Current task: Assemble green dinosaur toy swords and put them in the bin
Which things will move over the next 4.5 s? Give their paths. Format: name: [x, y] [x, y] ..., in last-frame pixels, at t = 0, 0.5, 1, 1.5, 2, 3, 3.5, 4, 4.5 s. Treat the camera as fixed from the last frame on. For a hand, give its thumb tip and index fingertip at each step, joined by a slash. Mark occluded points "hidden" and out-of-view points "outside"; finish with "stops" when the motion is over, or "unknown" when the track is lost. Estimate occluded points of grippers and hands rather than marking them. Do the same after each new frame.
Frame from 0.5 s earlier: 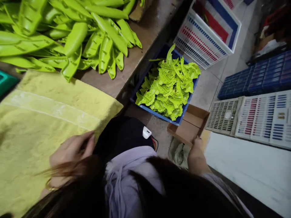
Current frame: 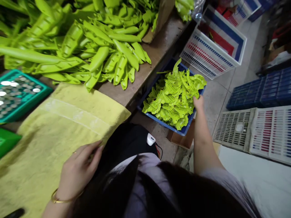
black-handled hammer: [14, 214] [14, 214] [14, 214] [14, 214] [14, 214] [14, 214] outside outside outside
green dinosaur shell half, hollow ribbed side: hidden [167, 77] outside outside outside outside [32, 160] [14, 173] [10, 171]
left hand: [102, 148]/[103, 143] [106, 153]/[102, 137] outside outside/[0, 176] outside/[9, 174] outside outside unknown
right hand: [194, 95]/[196, 93] [158, 100]/[158, 94] [21, 91]/[26, 91] outside outside [9, 163]/[4, 157] [21, 165]/[44, 145] [16, 169]/[27, 157] [15, 164]/[22, 160]

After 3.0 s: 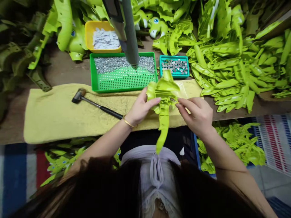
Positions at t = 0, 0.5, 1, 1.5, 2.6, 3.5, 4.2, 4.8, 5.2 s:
black-handled hammer: [97, 105] [90, 108] [78, 108] stops
green dinosaur shell half, hollow ribbed side: [164, 100] [159, 104] [154, 104] [158, 103] [160, 101] [160, 100] [161, 100] [157, 102] [157, 102]
olive curved cutout blade: hidden hidden hidden [92, 108] [119, 106] [119, 106] [116, 109] stops
left hand: [165, 99]/[162, 89] [93, 116]/[97, 116] [8, 57]/[5, 61] [122, 110]/[125, 95] [154, 108]/[151, 98] [153, 108]/[152, 99] [154, 108]/[155, 98] stops
right hand: [176, 106]/[175, 101] [163, 105]/[165, 101] [162, 106]/[162, 102] [165, 103]/[164, 103] [166, 103]/[164, 101] [167, 102]/[165, 102] [166, 103]/[164, 103] [160, 101]/[156, 99] [160, 105]/[156, 98]

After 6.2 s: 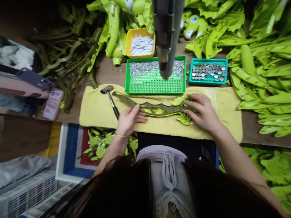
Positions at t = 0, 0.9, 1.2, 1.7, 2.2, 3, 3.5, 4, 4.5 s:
green dinosaur shell half, hollow ribbed side: [179, 110] [194, 109] [191, 108] [189, 106] [189, 107] [190, 106] [189, 106] [188, 105] [184, 107]
olive curved cutout blade: [148, 108] [151, 109] [149, 110] [147, 109] [147, 108] [149, 109] [147, 109] [143, 102] [141, 101]
left hand: [140, 105]/[138, 110] [186, 115]/[185, 110] [180, 112]/[182, 106] [179, 120]/[181, 112] [181, 124]/[182, 117] [185, 116]/[181, 118] [187, 115]/[180, 118] [181, 113]/[177, 116] [177, 123]/[178, 115]
right hand: [187, 111]/[184, 103] [184, 118]/[186, 109] [185, 117]/[182, 115] [184, 119]/[183, 117] [188, 123]/[188, 122] [188, 123]/[187, 120] [189, 124]/[185, 121] [183, 122]/[182, 123] [209, 37]/[218, 31]

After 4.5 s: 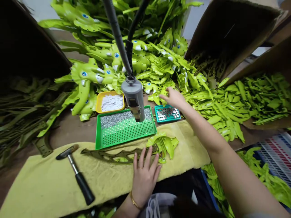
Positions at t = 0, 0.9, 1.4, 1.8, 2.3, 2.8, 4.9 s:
green dinosaur shell half, hollow ribbed side: [161, 146] [171, 160] [171, 160] [171, 160] hidden hidden hidden
olive curved cutout blade: [119, 156] [116, 175] [116, 175] [116, 175] [116, 175] [125, 170] [121, 117]
green dinosaur shell half with blue eye: hidden hidden [155, 142] [163, 139] [157, 149] [156, 147] [167, 145]
left hand: [161, 164]/[159, 155] [165, 145]/[163, 133] [150, 143]/[149, 137] [134, 173]/[131, 176] [128, 174]/[127, 171] [132, 156]/[133, 158] [167, 145]/[162, 137]
right hand: [161, 95]/[165, 91] [175, 85]/[173, 85] [171, 148]/[166, 126] [176, 148]/[171, 129] [171, 154]/[163, 138] [170, 154]/[164, 135] unknown

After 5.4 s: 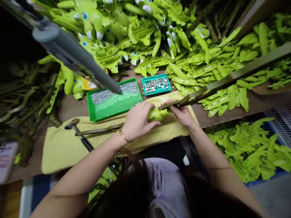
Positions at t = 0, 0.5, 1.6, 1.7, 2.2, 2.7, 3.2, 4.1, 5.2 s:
olive curved cutout blade: [104, 130] [94, 132] [68, 132] [64, 133] [116, 126] [82, 132] [85, 131] hidden [96, 133]
green dinosaur shell half with blue eye: [156, 114] [152, 115] [143, 117] [143, 116] [148, 109] [149, 113] [145, 119] [153, 116] [143, 125]
olive curved cutout blade: [225, 81] [220, 88] [183, 71] [181, 71] [178, 61] [186, 67] [202, 65] [199, 63] [182, 83]
short olive plastic piece: hidden hidden hidden hidden [190, 83] [169, 101] [163, 112] [165, 109] hidden
left hand: [160, 123]/[154, 110] [159, 124]/[154, 109] [144, 124]/[146, 112] [143, 123]/[146, 110] [154, 111]/[153, 100] [158, 115]/[158, 103] [152, 128]/[152, 105] [161, 124]/[162, 103] [170, 105]/[168, 101]
right hand: [170, 108]/[165, 106] [163, 113]/[163, 106] [163, 53]/[166, 51] unknown

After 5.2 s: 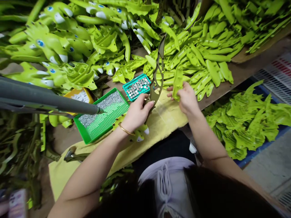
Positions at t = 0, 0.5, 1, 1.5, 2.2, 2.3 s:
olive curved cutout blade: [84, 157] [81, 158] [82, 156] [78, 158] [83, 159] [80, 158]
green dinosaur shell half with blue eye: [134, 131] [128, 133] [127, 134] [115, 130] [120, 142] [118, 142]
olive curved cutout blade: [158, 76] [155, 79] [152, 82] [148, 81] [150, 101] [149, 101]
narrow green plastic cover: [178, 84] [157, 91] [153, 91] [149, 90] [150, 105] [149, 105]
left hand: [153, 102]/[152, 98] [150, 105]/[147, 91] [147, 107]/[145, 93] [146, 109]/[144, 97] [145, 116]/[146, 112] [143, 118]/[144, 113]
right hand: [174, 85]/[176, 82] [160, 85]/[150, 83] [153, 90]/[149, 89] [148, 99]/[146, 96] [182, 55]/[184, 49] [175, 69]/[179, 63]

